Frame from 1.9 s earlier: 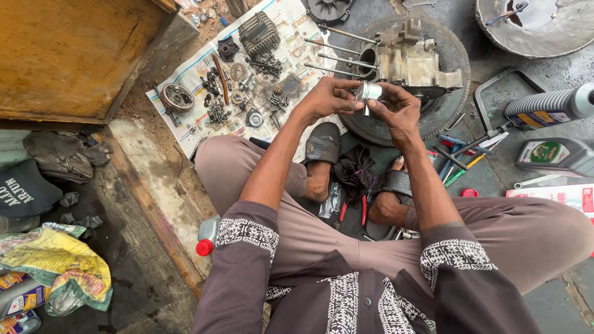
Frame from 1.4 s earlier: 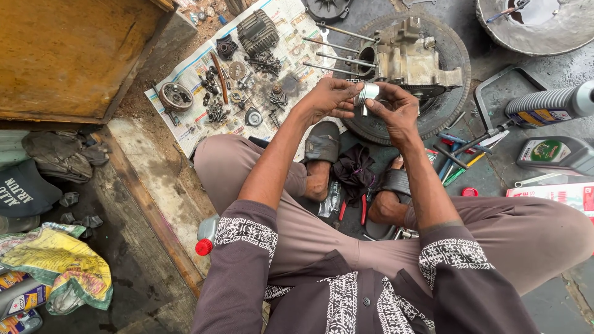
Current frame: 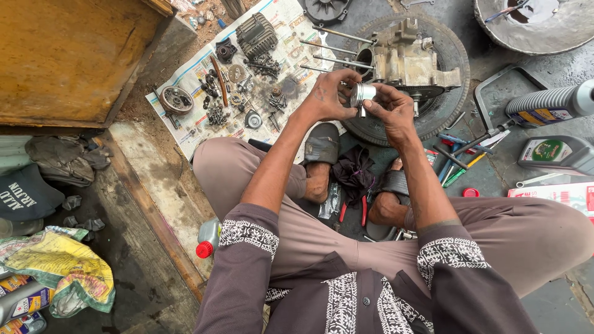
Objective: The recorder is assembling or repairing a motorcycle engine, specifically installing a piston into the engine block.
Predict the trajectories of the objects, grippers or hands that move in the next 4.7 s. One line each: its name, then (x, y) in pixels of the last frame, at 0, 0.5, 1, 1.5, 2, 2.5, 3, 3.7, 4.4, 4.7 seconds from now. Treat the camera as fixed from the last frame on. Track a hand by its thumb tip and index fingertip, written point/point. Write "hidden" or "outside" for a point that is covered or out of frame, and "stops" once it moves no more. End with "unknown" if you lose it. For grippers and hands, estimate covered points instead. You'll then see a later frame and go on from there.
silver piston with pin: (364, 94) (362, 95) (347, 96) (318, 73) (307, 54) (324, 53) (332, 53) (323, 53) (332, 50) (330, 47)
left hand: (355, 111)/(359, 81) (355, 111)/(355, 85) (325, 116)/(325, 72) (303, 33)/(299, 26) (320, 27)/(310, 28) (329, 35)/(315, 37) (340, 48)/(333, 51) (330, 45)/(326, 50) (338, 37)/(332, 48) (336, 36)/(339, 48)
right hand: (365, 105)/(370, 87) (364, 105)/(368, 88) (353, 105)/(354, 90) (322, 86)/(325, 65) (306, 67)/(313, 45) (323, 61)/(336, 47) (326, 65)/(338, 60) (331, 70)/(341, 59) (338, 65)/(345, 57) (337, 63)/(344, 54)

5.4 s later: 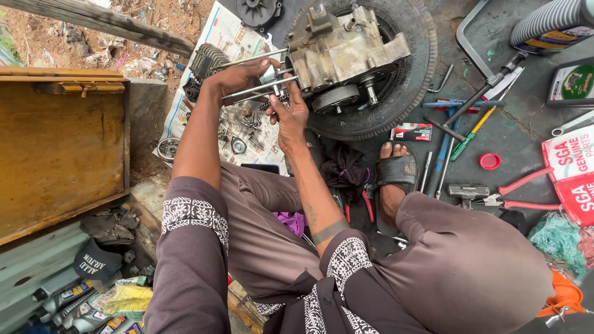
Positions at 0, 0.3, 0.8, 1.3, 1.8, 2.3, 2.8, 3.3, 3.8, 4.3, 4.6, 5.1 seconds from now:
silver piston with pin: (268, 74) (267, 74) (275, 70) (279, 71) stops
left hand: (267, 61)/(279, 69) (269, 60)/(276, 69) (275, 57)/(279, 73) (282, 57)/(287, 71) (281, 60)/(283, 75) (287, 60)/(284, 56) (285, 62)/(286, 60) (288, 63)/(287, 61) (284, 61)/(286, 65) (286, 63)/(284, 71) stops
right hand: (271, 97)/(287, 73) (270, 99)/(286, 74) (274, 93)/(283, 74) (276, 92)/(284, 74) (275, 98)/(281, 91) (275, 97)/(282, 97) (278, 96)/(284, 98) (273, 95)/(279, 102) (274, 94)/(280, 104) (271, 96)/(276, 103) (271, 96)/(279, 100) (280, 86)/(281, 100)

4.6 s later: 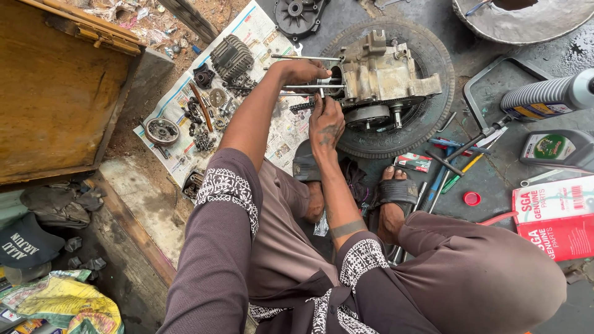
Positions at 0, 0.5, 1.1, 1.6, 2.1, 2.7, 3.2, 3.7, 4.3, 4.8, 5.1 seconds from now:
silver piston with pin: (323, 80) (323, 80) (310, 86) (313, 69) (316, 70) (318, 72) (317, 78) (334, 82) (337, 80) (349, 81) (345, 80)
yellow and green screwdriver: (465, 170) (465, 170) (465, 170) (465, 170) (465, 170) (465, 170) (465, 170) (465, 170) (488, 173) (488, 183) (492, 179)
left hand: (331, 74)/(324, 81) (333, 74)/(327, 77) (317, 80)/(314, 87) (323, 65)/(325, 68) (323, 66)/(326, 67) (327, 68)/(329, 71) (330, 77)/(324, 84) (346, 73)/(342, 78) (345, 74)/(344, 78) (360, 75)/(354, 78) (358, 76)/(349, 77)
right hand: (317, 96)/(320, 103) (326, 90)/(320, 104) (306, 102)/(308, 95) (311, 89)/(317, 83) (310, 93)/(320, 85) (312, 95)/(321, 90) (318, 96)/(316, 96) (333, 94)/(325, 100) (479, 167)/(475, 174) (469, 197)/(479, 197) (471, 195)/(483, 199)

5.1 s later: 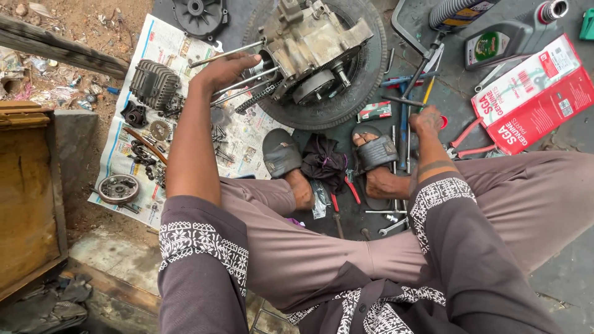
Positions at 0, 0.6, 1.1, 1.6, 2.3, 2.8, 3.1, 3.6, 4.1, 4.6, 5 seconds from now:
silver piston with pin: (253, 68) (245, 77) (247, 78) (247, 77) (245, 77) (245, 78) (244, 79) (246, 79) (242, 79) (241, 75) (233, 78)
yellow and green screwdriver: (428, 93) (337, 83) (281, 142) (280, 139) (276, 140) (273, 139) (265, 129) (269, 143) (266, 139) (268, 140) (271, 144)
left hand: (261, 58)/(256, 63) (251, 67)/(249, 74) (250, 70)/(244, 67) (252, 69)/(245, 67) (252, 69)/(242, 65) (251, 68)/(242, 64) (249, 73)/(239, 68) (253, 71)/(247, 68) (250, 71)/(249, 76) (247, 64)/(242, 64) (233, 72)/(236, 77)
right hand: (419, 114)/(430, 113) (345, 105)/(347, 89) (293, 160)/(290, 144) (292, 155)/(287, 143) (291, 152)/(284, 144) (288, 152)/(281, 143) (279, 138)/(271, 131) (285, 152)/(277, 143) (285, 148)/(276, 141) (284, 152)/(279, 141) (284, 156)/(281, 144)

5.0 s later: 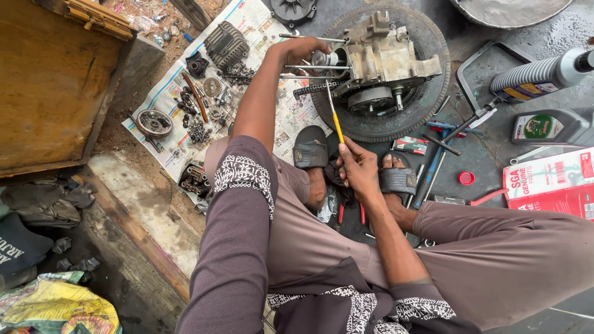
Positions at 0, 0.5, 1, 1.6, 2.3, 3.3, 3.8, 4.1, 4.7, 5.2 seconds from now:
silver piston with pin: (324, 59) (318, 70) stops
yellow and green screwdriver: (339, 130) (327, 146) (336, 167) (388, 157) (350, 161) stops
dark cloth rag: (332, 173) (332, 173) (332, 173) (346, 181) (368, 163) (338, 165) (330, 151) (330, 148) (314, 115) (326, 65)
left hand: (326, 54)/(324, 60) (319, 41)/(314, 59) (301, 55)/(286, 54) (340, 135)/(330, 133) (352, 133)/(350, 128) (335, 179)/(329, 139) (319, 114)/(317, 121) (337, 95)/(341, 90) (351, 91)/(353, 82) (346, 98)/(338, 83)
right hand: (340, 147)/(339, 136) (334, 156)/(334, 150) (345, 176)/(349, 166) (345, 164)/(348, 163) (397, 131)/(395, 142) (355, 152)/(359, 139) (332, 101)/(338, 104) (331, 99)/(336, 86) (346, 71)/(328, 61) outside

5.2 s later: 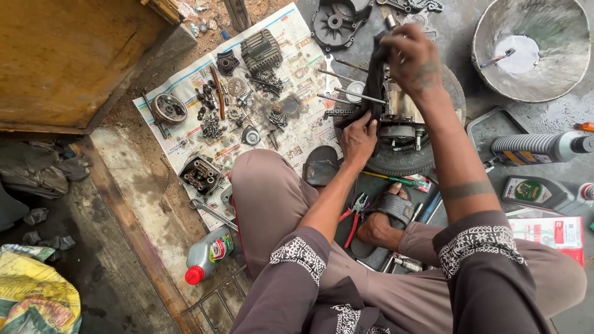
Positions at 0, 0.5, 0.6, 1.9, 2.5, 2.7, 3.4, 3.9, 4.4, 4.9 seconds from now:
dark cloth rag: (373, 88) (361, 103) (358, 104) (351, 119) (362, 113) (362, 111) (365, 103) (363, 108) (359, 108) (362, 113)
left hand: (374, 122)/(369, 107) (369, 118)/(367, 110) (367, 119)/(364, 110) (352, 100)/(351, 95) (352, 108)/(350, 91) (349, 113)/(347, 91) (354, 112)/(351, 89) stops
right hand: (404, 33)/(399, 31) (382, 102)/(370, 91) (381, 101)/(370, 90) (355, 150)/(359, 140) (360, 150)/(350, 131) (357, 145)/(353, 127) (354, 123)/(353, 115) (368, 135)/(363, 122) (369, 128)/(370, 118) (379, 117)/(378, 111)

